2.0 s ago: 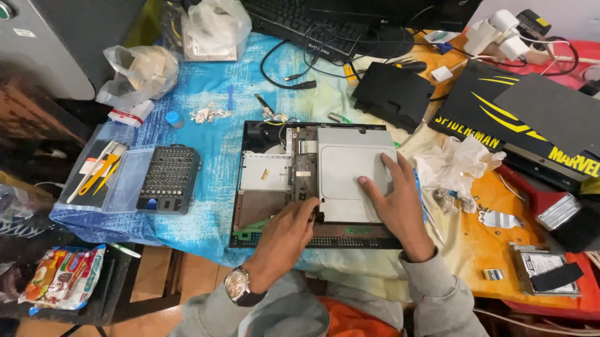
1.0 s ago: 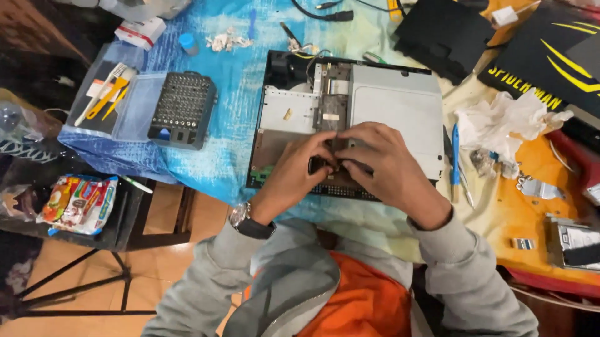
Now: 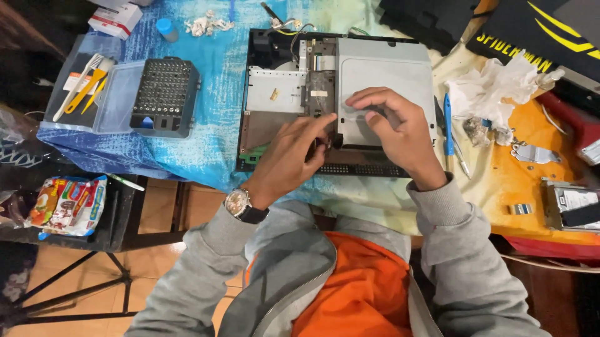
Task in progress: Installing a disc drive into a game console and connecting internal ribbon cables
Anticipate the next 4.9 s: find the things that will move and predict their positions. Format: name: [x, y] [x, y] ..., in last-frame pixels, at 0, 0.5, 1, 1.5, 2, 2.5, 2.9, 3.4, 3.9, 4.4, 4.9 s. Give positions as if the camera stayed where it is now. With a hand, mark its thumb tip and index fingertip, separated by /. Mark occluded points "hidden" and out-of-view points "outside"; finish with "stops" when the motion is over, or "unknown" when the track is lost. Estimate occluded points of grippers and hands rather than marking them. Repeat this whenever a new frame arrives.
left hand: [322, 149]/[336, 116] [326, 147]/[325, 147] [328, 146]/[327, 148] [326, 146]/[323, 136] [352, 132]/[343, 97] [374, 130]/[357, 87] [295, 69]/[296, 48] [283, 44]/[286, 14] [289, 33]/[290, 30] [292, 30]/[285, 26] [292, 38]/[283, 28]
right hand: [366, 110]/[352, 106] [364, 111]/[354, 107] [362, 112]/[354, 108] [403, 92]/[392, 93] [437, 119]/[443, 96] [439, 116]/[441, 99] [426, 97]/[439, 74] [348, 59]/[340, 44] [309, 24]/[303, 19] [312, 28]/[303, 28] [313, 31]/[305, 22]

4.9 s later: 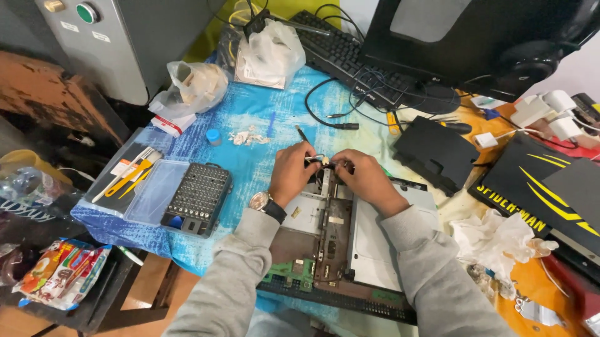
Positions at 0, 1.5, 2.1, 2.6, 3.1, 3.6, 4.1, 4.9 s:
left hand: [319, 166]/[313, 158] [331, 165]/[345, 156] [335, 170]/[340, 172] [339, 171]/[341, 172] [338, 169]/[340, 170] [343, 171]/[347, 171] [343, 172]/[349, 169] [334, 172]/[341, 162]
right hand: [339, 169]/[333, 160] [396, 190]/[389, 182] [391, 180]/[387, 173] [361, 160]/[360, 152] [363, 163]/[361, 153] [365, 165]/[362, 155] [360, 168]/[356, 160] [354, 174]/[341, 170]

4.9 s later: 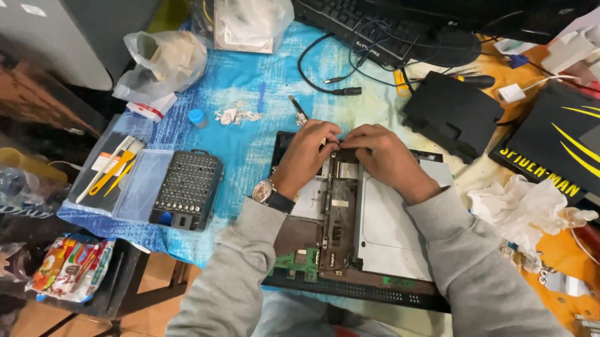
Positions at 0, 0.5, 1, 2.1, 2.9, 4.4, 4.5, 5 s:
left hand: [334, 147]/[341, 135] [334, 147]/[340, 138] [338, 147]/[339, 139] [336, 133]/[339, 129] [336, 137]/[339, 137] [334, 139]/[336, 138] [334, 138]/[336, 135] [321, 139]/[327, 129]
right hand: [356, 148]/[341, 145] [354, 150]/[343, 149] [355, 150]/[341, 149] [348, 142]/[343, 136] [350, 135]/[344, 136] [339, 146]/[338, 141] stops

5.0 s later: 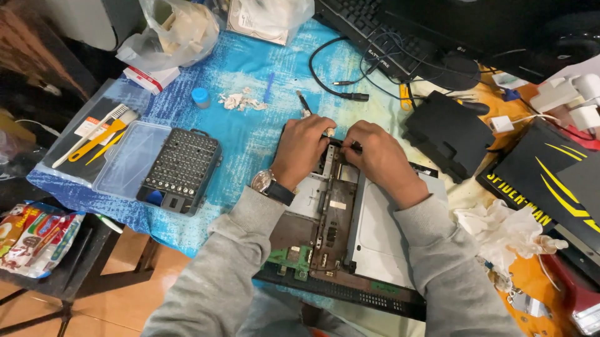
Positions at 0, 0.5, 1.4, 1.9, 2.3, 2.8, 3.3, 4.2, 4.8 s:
black power supply unit: [448, 135] [448, 135] [448, 135] [448, 135] [448, 135] [461, 139] [462, 142] [443, 136] [445, 131]
left hand: [327, 139]/[335, 130] [330, 138]/[334, 130] [337, 139]/[336, 128] [339, 140]/[334, 123] [339, 144]/[324, 133] [338, 140]/[320, 125] [349, 147]/[334, 128] [354, 138]/[340, 130] [351, 137]/[340, 135]
right hand: [345, 149]/[349, 148] [344, 144]/[347, 144] [346, 142]/[346, 145] [395, 108]/[392, 119] [476, 149]/[484, 156] [461, 168]/[477, 166] [498, 167]/[488, 170] [457, 145]/[448, 155] [454, 159]/[459, 167]

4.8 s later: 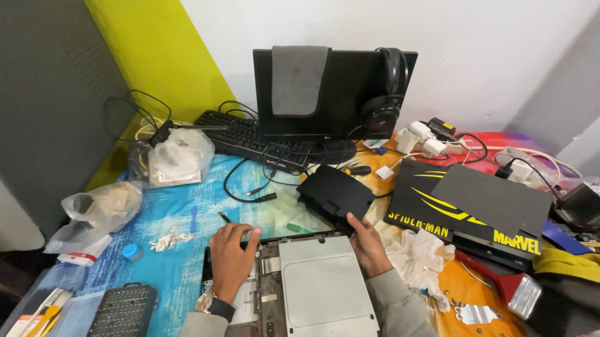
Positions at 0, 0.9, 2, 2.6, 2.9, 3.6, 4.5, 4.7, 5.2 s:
black power supply unit: [336, 197] [261, 261] outside [217, 307] [209, 290] [197, 311] [224, 315] [228, 317] [229, 319]
left hand: [258, 231]/[254, 233] [206, 278]/[216, 256] [169, 299]/[208, 275] [171, 312]/[184, 305] [167, 323]/[202, 305] [158, 311]/[183, 314] [189, 320]/[198, 291] [192, 320]/[199, 295] [194, 322]/[201, 297]
right hand: [349, 214]/[358, 218] [296, 293]/[306, 255] outside outside/[266, 325] outside/[258, 331] outside/[225, 291] outside stops

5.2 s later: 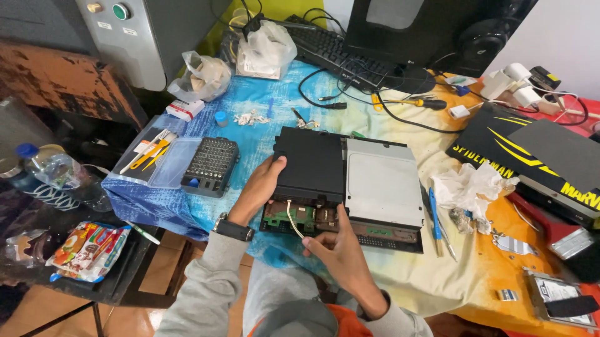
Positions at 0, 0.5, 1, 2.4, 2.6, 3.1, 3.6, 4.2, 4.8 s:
left hand: [284, 157]/[283, 152] [287, 156]/[270, 179] [286, 162]/[282, 166] [326, 209]/[337, 176] [338, 219]/[331, 215] [340, 238]/[345, 219] [339, 236]/[343, 217] stops
right hand: [305, 239]/[345, 202] [312, 235]/[346, 201] [319, 235]/[343, 201] [341, 183]/[334, 168] [343, 189]/[335, 173] [306, 162]/[314, 139] [308, 156]/[314, 144] [311, 152]/[315, 143] [307, 149]/[316, 146]

